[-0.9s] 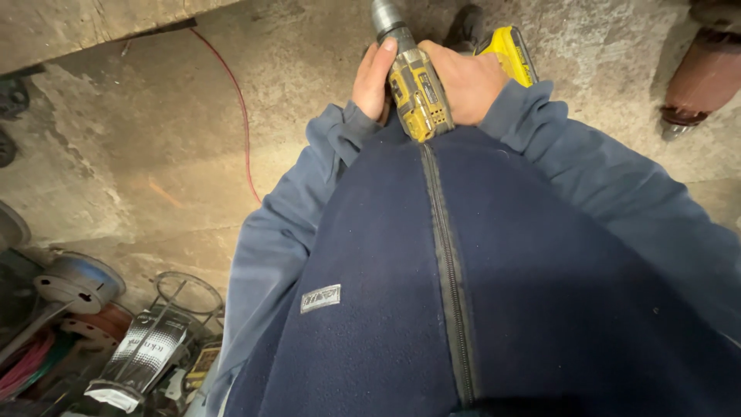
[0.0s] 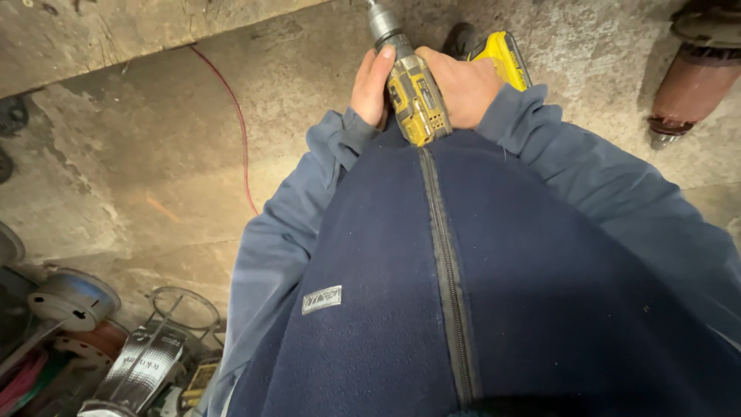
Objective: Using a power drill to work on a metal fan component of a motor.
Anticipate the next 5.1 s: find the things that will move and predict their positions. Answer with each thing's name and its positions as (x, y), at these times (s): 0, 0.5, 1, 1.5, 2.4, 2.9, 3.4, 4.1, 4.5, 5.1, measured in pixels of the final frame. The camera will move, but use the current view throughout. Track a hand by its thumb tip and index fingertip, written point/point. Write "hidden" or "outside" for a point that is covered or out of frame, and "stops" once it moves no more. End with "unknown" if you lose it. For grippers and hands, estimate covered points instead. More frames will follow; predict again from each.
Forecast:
yellow cordless power drill: (416, 93) (415, 90) (416, 91) (416, 91) (417, 88) (417, 85) (421, 74) (421, 79) (418, 60) (420, 74)
left hand: (386, 54)/(399, 54) (386, 52)/(399, 52) (387, 50)/(399, 55) (389, 46)/(402, 48) (388, 42)/(401, 48) (385, 41)/(401, 47) (377, 33)/(400, 39) (379, 39)/(397, 36) (372, 27)/(393, 30) (367, 40)/(391, 43)
right hand: (415, 102)/(424, 77) (417, 98)/(419, 72) (417, 101)/(422, 73) (419, 95)/(421, 63) (415, 99)/(423, 59) (416, 101)/(422, 61) (424, 98)/(422, 44) (421, 100)/(423, 58) (418, 85)/(409, 38) (434, 90)/(414, 44)

